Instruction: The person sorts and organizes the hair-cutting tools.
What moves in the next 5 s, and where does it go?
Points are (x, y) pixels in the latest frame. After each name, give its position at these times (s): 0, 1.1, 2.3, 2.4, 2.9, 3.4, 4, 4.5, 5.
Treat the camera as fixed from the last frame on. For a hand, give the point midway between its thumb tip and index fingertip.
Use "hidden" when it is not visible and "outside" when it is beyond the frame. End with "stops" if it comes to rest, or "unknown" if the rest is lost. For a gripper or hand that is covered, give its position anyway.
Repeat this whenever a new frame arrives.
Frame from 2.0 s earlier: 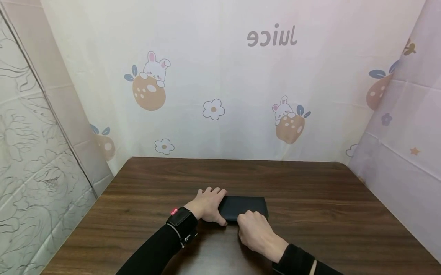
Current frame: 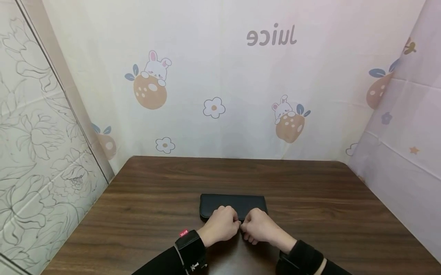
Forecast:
right hand: (250, 233) (248, 229) (251, 207) (251, 207) (252, 208) (252, 208) (250, 207) (250, 208) (253, 210)

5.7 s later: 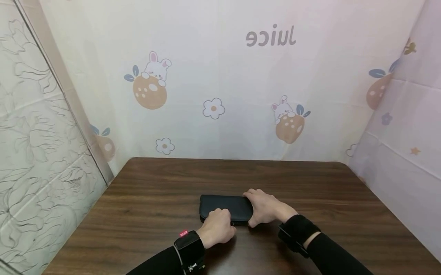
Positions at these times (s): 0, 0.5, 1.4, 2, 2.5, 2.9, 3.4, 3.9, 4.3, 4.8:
left hand: (238, 232) (227, 231) (223, 231) (221, 229) (220, 229) (219, 229) (216, 229) stops

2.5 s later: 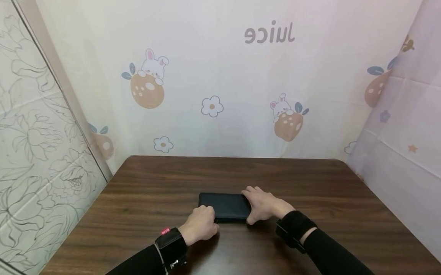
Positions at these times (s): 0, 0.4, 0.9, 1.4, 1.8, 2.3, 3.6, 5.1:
left hand: (218, 226) (217, 227) (214, 227) (213, 227) (212, 226) (211, 227) (206, 226) (202, 222)

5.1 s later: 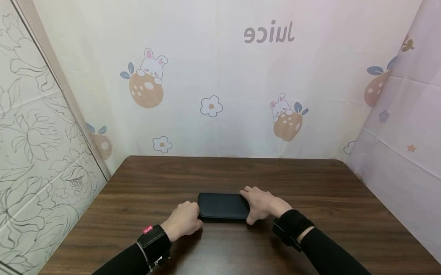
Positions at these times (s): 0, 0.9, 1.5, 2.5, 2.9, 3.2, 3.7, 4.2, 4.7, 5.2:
left hand: (201, 223) (198, 219) (199, 219) (197, 213) (196, 213) (197, 212) (196, 211) stops

